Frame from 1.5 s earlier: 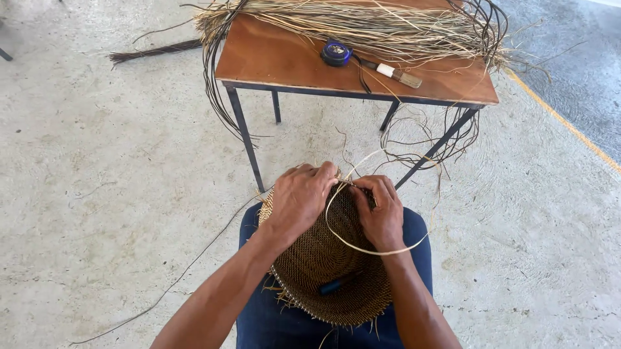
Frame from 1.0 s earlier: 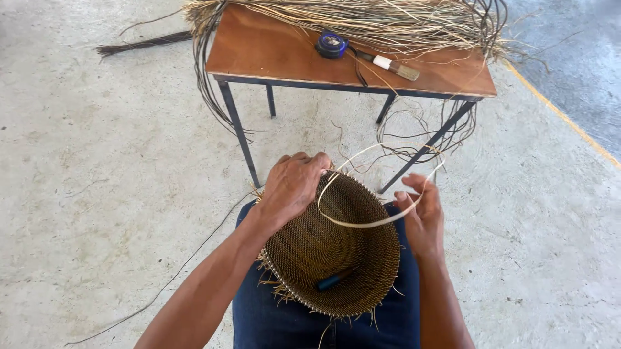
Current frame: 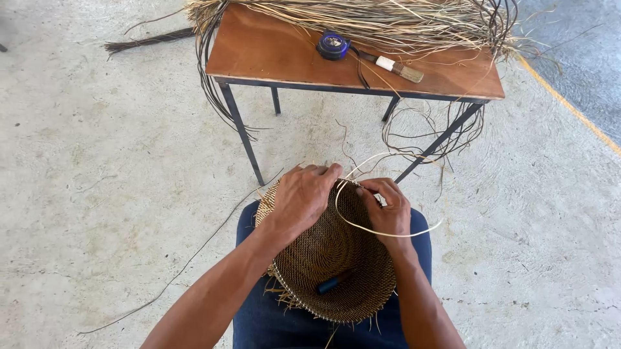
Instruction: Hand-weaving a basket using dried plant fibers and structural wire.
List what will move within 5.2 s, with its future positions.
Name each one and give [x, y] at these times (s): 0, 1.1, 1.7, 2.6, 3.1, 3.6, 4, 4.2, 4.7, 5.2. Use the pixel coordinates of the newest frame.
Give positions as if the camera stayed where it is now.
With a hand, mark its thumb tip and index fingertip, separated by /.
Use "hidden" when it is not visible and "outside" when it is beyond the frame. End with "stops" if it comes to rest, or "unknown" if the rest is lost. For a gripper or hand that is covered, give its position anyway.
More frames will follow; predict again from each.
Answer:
woven basket: [331, 252] [338, 244] [327, 252] [328, 246] [340, 238] [332, 248] [333, 247] [333, 248] [331, 251] [330, 252]
pale weaving fiber strand: [361, 228] [384, 118] [353, 131] [339, 133] [346, 190] [353, 250] [337, 257] [339, 260] [354, 232] [355, 238]
left hand: [328, 175]/[336, 170] [317, 176]/[335, 162] [314, 177]/[323, 171] [310, 171]/[319, 164] [320, 167]/[329, 162] [317, 179]/[323, 174] [316, 180]/[324, 173] [318, 177]/[323, 171] [320, 177]/[326, 166] [321, 180]/[334, 169]
right hand: [359, 191]/[361, 183] [354, 153]/[357, 156] [343, 172]/[348, 170] [337, 178]/[328, 175] unknown

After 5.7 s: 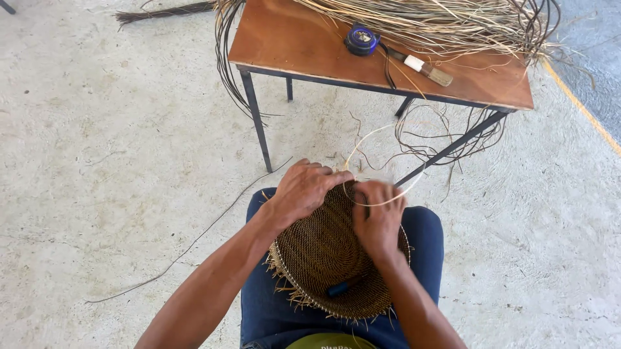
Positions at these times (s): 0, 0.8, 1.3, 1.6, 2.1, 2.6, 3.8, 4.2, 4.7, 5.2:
pale weaving fiber strand: [383, 203] [365, 117] [347, 146] [341, 127] [347, 135] [340, 194] [366, 247] [364, 240] [360, 253] [358, 251]
left hand: [328, 181]/[351, 174] [330, 180]/[345, 171] [330, 179]/[350, 172] [329, 177]/[347, 166] [325, 174]/[345, 160] [321, 174]/[346, 159] [333, 193]/[338, 182] [335, 190]/[337, 181] [333, 189]/[336, 181] [333, 196]/[330, 190]
right hand: [359, 188]/[361, 181] [375, 143]/[370, 149] [362, 121]/[359, 121] [344, 188]/[348, 177] [338, 186]/[343, 180] [355, 202]/[349, 203] [352, 172]/[353, 169] [353, 173]/[352, 174] [349, 178]/[348, 174] [350, 198]/[357, 189]

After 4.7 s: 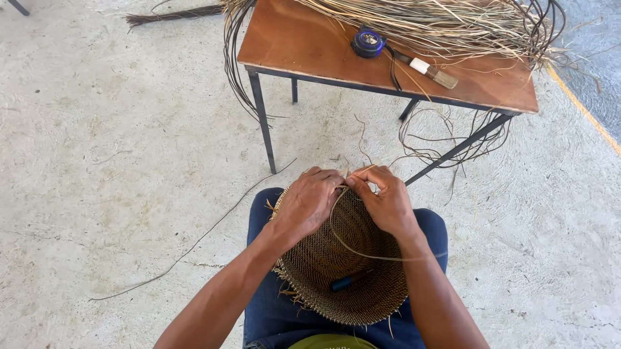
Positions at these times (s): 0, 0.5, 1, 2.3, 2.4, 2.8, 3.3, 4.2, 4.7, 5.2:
woven basket: [345, 256] [346, 261] [350, 263] [342, 251] [341, 250] [341, 251] [342, 251] [345, 249] [341, 243] [343, 244]
pale weaving fiber strand: [364, 255] [361, 252] [368, 259] [380, 210] [389, 190] [372, 130] [388, 164] [349, 140] [349, 180] [343, 154]
left hand: [337, 192]/[339, 183] [336, 198]/[334, 192] [340, 200]/[334, 196] [330, 188]/[352, 177] [329, 186]/[352, 174] [329, 189]/[351, 174] [332, 182]/[346, 172] [333, 179]/[351, 168] [330, 176]/[347, 164] [328, 177]/[347, 160]
right hand: [352, 180]/[352, 176] [353, 200]/[361, 192] [351, 199]/[362, 196] [354, 170]/[356, 169] [356, 183]/[359, 179] [370, 190]/[361, 189] [356, 196]/[359, 181] [359, 178]/[363, 170] [353, 214]/[349, 208] [343, 181]/[342, 171]

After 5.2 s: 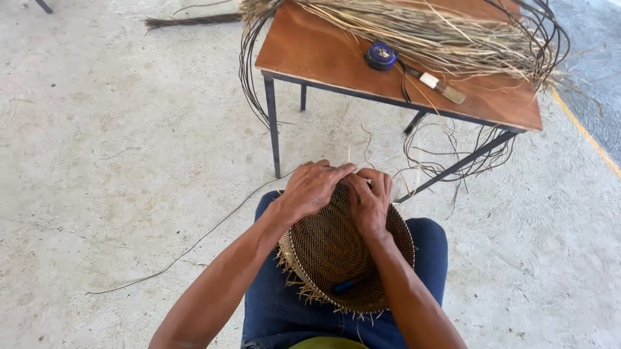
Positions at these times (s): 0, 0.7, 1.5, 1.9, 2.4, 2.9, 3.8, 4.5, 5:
pale weaving fiber strand: [349, 157] [364, 270] [365, 254] [363, 269] [364, 261] [404, 208] [342, 110] [384, 215] [368, 251]
left hand: [334, 179]/[353, 163] [332, 183]/[357, 157] [336, 188]/[337, 180] [337, 187]/[337, 180] [335, 186]/[337, 178] [332, 186]/[337, 177] [328, 190]/[345, 172] [328, 178]/[343, 167] [327, 186]/[347, 167]
right hand: [348, 184]/[348, 173] [430, 180]/[417, 156] [353, 175]/[355, 171] [351, 177]/[350, 175] [370, 173]/[365, 166] [364, 198]/[357, 192] [348, 193]/[350, 181] [456, 235]/[452, 234] unknown

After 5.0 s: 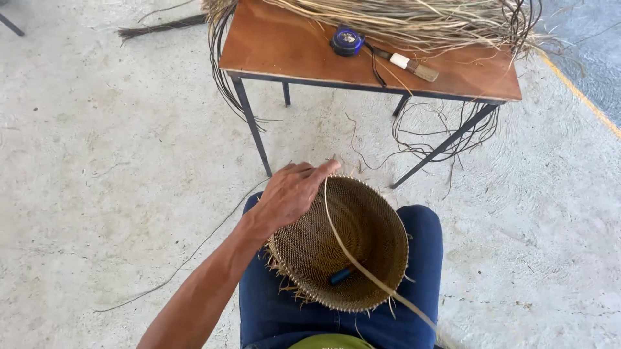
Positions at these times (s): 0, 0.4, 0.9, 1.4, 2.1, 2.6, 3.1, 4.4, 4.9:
woven basket: [339, 242] [336, 246] [335, 246] [335, 245] [336, 250] [338, 247] [338, 242] [338, 229] [338, 237]
pale weaving fiber strand: [356, 242] [345, 271] [355, 277] [348, 273] [340, 259] [344, 253] [347, 136] [430, 214] [319, 250]
left hand: [315, 181]/[334, 161] [319, 192]/[331, 157] [317, 195]/[325, 152] [323, 186]/[322, 181] [328, 183]/[327, 175] [326, 179]/[330, 171] [328, 174]/[333, 166] [330, 162]/[339, 156] [317, 175]/[333, 158]

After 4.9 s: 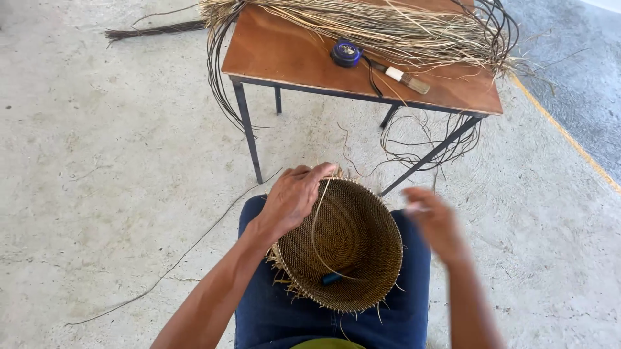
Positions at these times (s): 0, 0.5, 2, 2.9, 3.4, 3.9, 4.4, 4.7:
woven basket: [337, 244] [329, 248] [333, 256] stops
pale weaving fiber strand: [320, 257] [321, 237] stops
knife with white-taped handle: [399, 76] [399, 76] [419, 84] [535, 144] [560, 101] [573, 97] [571, 104] [547, 94]
left hand: [316, 184]/[332, 168] [283, 194]/[286, 178] [244, 196]/[249, 194] [268, 192]/[273, 191] [246, 203]/[255, 206] [245, 207]/[253, 210] stops
right hand: [425, 205]/[418, 194] [374, 215]/[381, 195] [424, 101]/[427, 85] [504, 137]/[498, 138] [535, 95]/[532, 97] [558, 86]/[547, 90] [552, 94]/[548, 98] [529, 88]/[529, 96]

